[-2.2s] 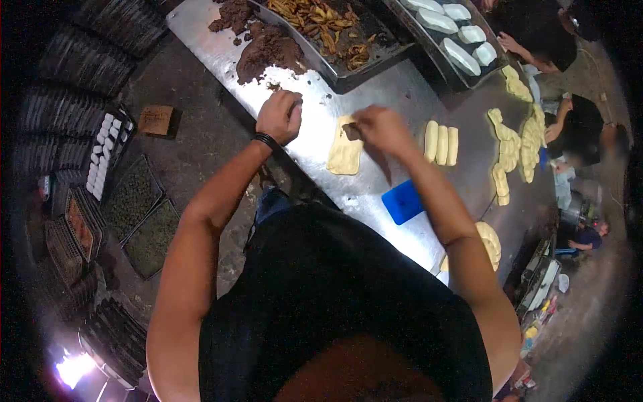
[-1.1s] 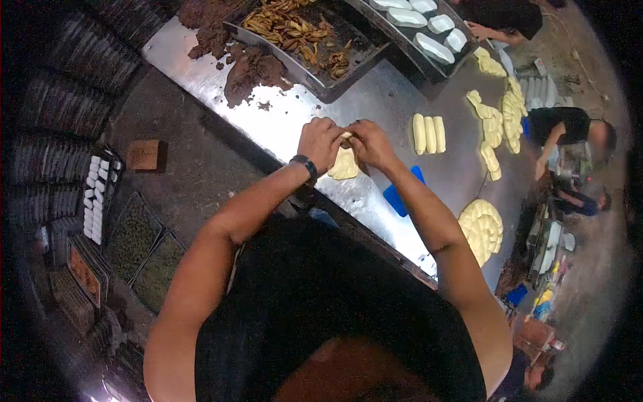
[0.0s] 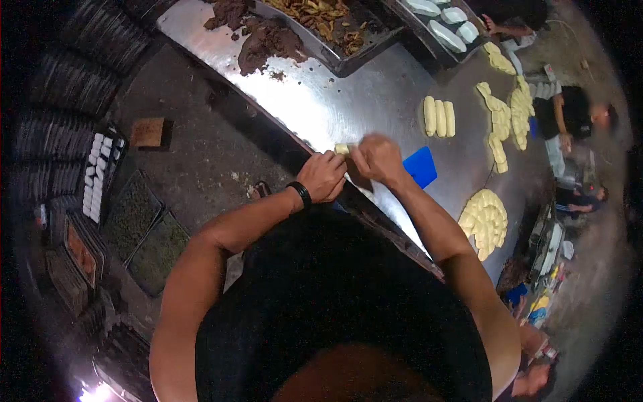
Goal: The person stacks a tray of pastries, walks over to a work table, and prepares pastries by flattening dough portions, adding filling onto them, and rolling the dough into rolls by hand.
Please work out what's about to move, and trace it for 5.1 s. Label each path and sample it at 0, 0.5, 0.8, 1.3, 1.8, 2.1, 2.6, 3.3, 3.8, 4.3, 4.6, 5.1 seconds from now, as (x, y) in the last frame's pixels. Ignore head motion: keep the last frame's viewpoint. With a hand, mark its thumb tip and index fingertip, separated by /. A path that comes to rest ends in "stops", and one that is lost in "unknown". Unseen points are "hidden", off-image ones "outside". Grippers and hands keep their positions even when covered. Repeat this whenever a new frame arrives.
pale dough piece for a filled roll: (346, 150) (339, 135) (353, 143) (461, 122) stops
pale dough piece for a filled roll: (483, 89) (483, 89) (483, 89) (483, 89) (476, 90) (480, 86) (394, 39) (331, 98) (376, 148) (371, 149) (375, 153) (367, 139)
lump of brown paste filling: hidden hidden hidden hidden hidden hidden hidden hidden hidden hidden (276, 46) (328, 71)
left hand: (340, 181)/(345, 165) (248, 162)/(251, 161) (296, 132)/(300, 131) (354, 129)/(353, 128) (357, 126)/(354, 121) (378, 102)/(371, 92) outside/(395, 27) (287, 94)/(311, 112) (375, 140)/(384, 118) (370, 151)/(373, 125) (369, 149)/(371, 123) (341, 188)/(363, 169)
right hand: (353, 152)/(359, 149) (340, 116)/(356, 93) (349, 156)/(364, 128) (464, 132)/(473, 128) (479, 85)/(482, 87) (479, 90)/(487, 81) (425, 25)/(416, 37) (346, 87)/(344, 94) (328, 198)/(354, 166) (318, 85)/(314, 78) (282, 55)/(278, 50) (333, 74)/(326, 68)

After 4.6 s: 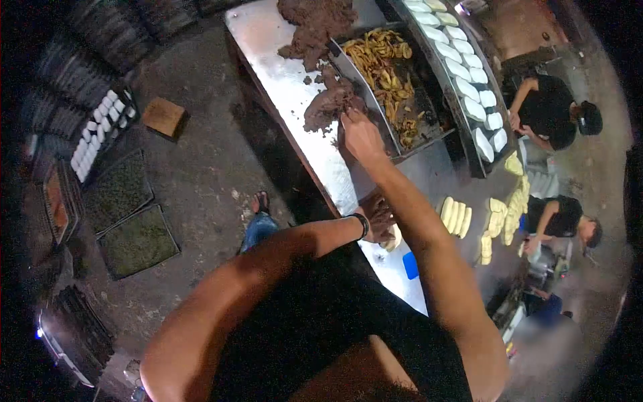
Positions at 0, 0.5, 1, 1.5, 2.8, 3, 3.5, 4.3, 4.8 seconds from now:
pale dough piece for a filled roll: (392, 236) (394, 227) (392, 229) (392, 229) (392, 229) (392, 229) (391, 234) (388, 236) (373, 233)
lump of brown paste filling: (345, 111) (388, 162) (400, 224) (400, 224) (400, 224) (400, 224) (399, 228) hidden hidden
golden fried fruit slice: hidden hidden hidden hidden (420, 208) (402, 225) hidden hidden hidden
left hand: (391, 234)/(397, 209) (361, 265)/(383, 252) (366, 266)/(376, 262) (334, 136)/(340, 114) (358, 184)/(365, 168) (388, 219)/(395, 201) (395, 221)/(400, 217) (366, 264)/(385, 243) (352, 251)/(366, 244)
right hand: (348, 124)/(345, 115) (392, 169)/(386, 158) (426, 219)/(422, 210) (434, 161)/(446, 149) (426, 204)/(426, 194) (402, 230)/(403, 224) (401, 227)/(402, 210) (392, 260)/(396, 243) (381, 233)/(390, 220)

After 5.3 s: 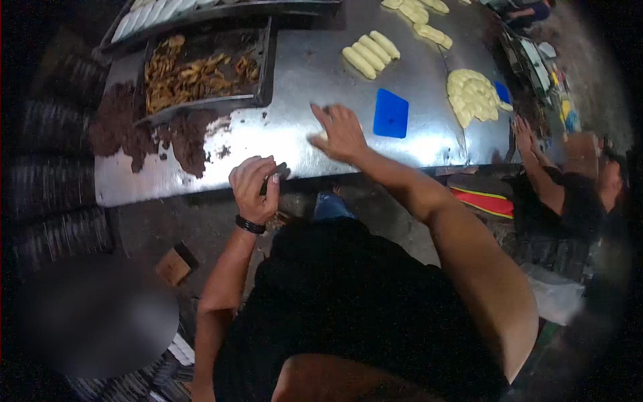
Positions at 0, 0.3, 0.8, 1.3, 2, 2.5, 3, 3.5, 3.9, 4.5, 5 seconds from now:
pale dough piece for a filled roll: (328, 131) (329, 114) (345, 71) stops
pale dough piece for a filled roll: hidden (393, 1) (393, 1) outside (297, 87) (262, 179) (318, 121) (318, 121) (317, 122) (317, 123) (319, 127)
lump of brown paste filling: hidden hidden hidden hidden hidden hidden hidden hidden (189, 150) (304, 95) (307, 105)
left hand: (272, 175)/(272, 166) (284, 155)/(284, 146) (310, 140)/(302, 130) (309, 135)/(298, 125) (273, 68)/(283, 85) (219, 177)/(249, 163) (308, 119)/(299, 101) (336, 139)/(321, 123) (329, 124)/(321, 104) (333, 183)/(345, 157) (243, 165)/(234, 155)
right hand: (310, 140)/(315, 105) (340, 122)/(335, 100) (408, 30)/(408, 26) outside (297, 55)/(292, 72) (252, 172)/(252, 169) (321, 189)/(324, 150) (249, 132)/(240, 129) (204, 154)/(198, 151) (313, 100)/(299, 97) (271, 77)/(268, 51)

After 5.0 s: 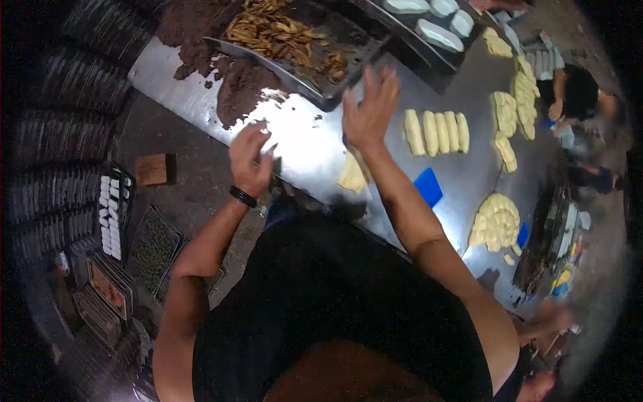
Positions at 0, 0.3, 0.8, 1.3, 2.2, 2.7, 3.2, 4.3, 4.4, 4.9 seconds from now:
pale dough piece for a filled roll: (353, 173) (353, 173) (353, 173) (353, 173) (358, 169) (356, 178) (343, 188) (402, 137) stops
golden fried fruit slice: hidden hidden (327, 33) (359, 138) hidden hidden hidden hidden hidden hidden
left hand: (270, 150)/(269, 136) (216, 106)/(204, 89) (224, 99)/(214, 87) (345, 137)/(346, 124) (342, 202)/(348, 183) (341, 210)/(348, 188) (329, 221)/(339, 210) (360, 151)/(360, 122) (359, 146)/(356, 113) (398, 140)/(398, 129)
right hand: (351, 95)/(367, 72) (353, 55)/(359, 41) (334, 39)/(334, 31) (366, 141)/(367, 138) (363, 203)/(357, 184) (366, 210)/(365, 184) (343, 175)/(349, 164) (417, 160)/(429, 148) (441, 164)/(448, 158) (509, 160)/(509, 168)

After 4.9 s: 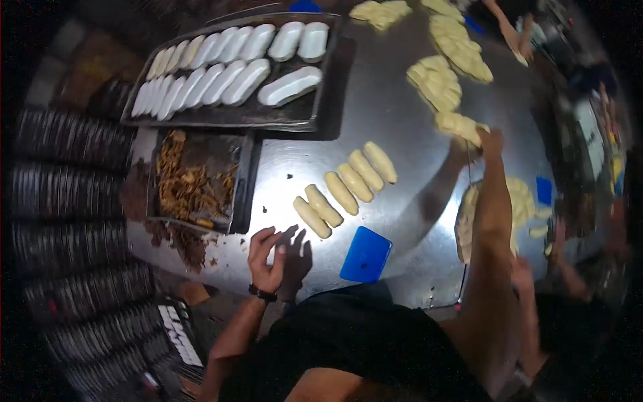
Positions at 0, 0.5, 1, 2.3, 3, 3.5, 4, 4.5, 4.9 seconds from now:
pale dough piece for a filled roll: (480, 134) (336, 223) (225, 312) (299, 267) (287, 257) (279, 271) (279, 271) (279, 271) (289, 265)
lump of brown paste filling: hidden hidden hidden (198, 229) (279, 254) stops
golden fried fruit slice: hidden hidden hidden hidden hidden hidden (204, 196) (231, 229) (276, 250)
left hand: (281, 246)/(279, 234) (275, 234)/(282, 224) (183, 296)/(203, 305) (289, 278)/(285, 258) (304, 323)/(305, 302) (228, 266)/(230, 265) (231, 266)/(231, 266) (230, 270)/(229, 267) (268, 254)/(263, 243)
right hand: (477, 127)/(484, 133) (337, 227)/(340, 215) (227, 293)/(241, 298) (206, 239)/(206, 235) (290, 273)/(273, 264) (240, 233)/(238, 208) (207, 200)/(207, 188) (236, 236)/(232, 226) (270, 247)/(268, 239)

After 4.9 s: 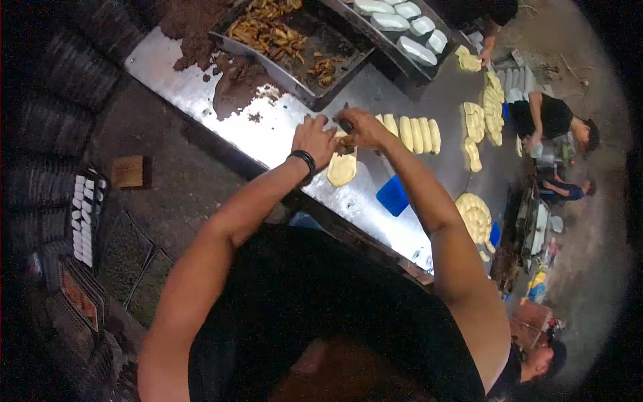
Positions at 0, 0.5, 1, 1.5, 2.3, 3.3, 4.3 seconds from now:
pale dough piece for a filled roll: (342, 163) (342, 168) (339, 179) (325, 195) (462, 120) (446, 136) (446, 136)
pale dough piece for a filled roll: hidden hidden hidden hidden hidden (498, 202) (517, 95)
lump of brown paste filling: (344, 148) (344, 164) hidden hidden hidden hidden hidden
left hand: (335, 141)/(333, 129) (336, 176)/(337, 160) (335, 190)/(338, 170) (306, 222)/(306, 217) (337, 192)/(347, 173) (353, 109)/(356, 99) (280, 113)/(302, 125)
right hand: (341, 136)/(341, 128) (359, 166)/(350, 154) (350, 187)/(348, 168) (329, 184)/(331, 170) (459, 130)/(474, 127) (494, 198)/(500, 197) (426, 127)/(431, 120)

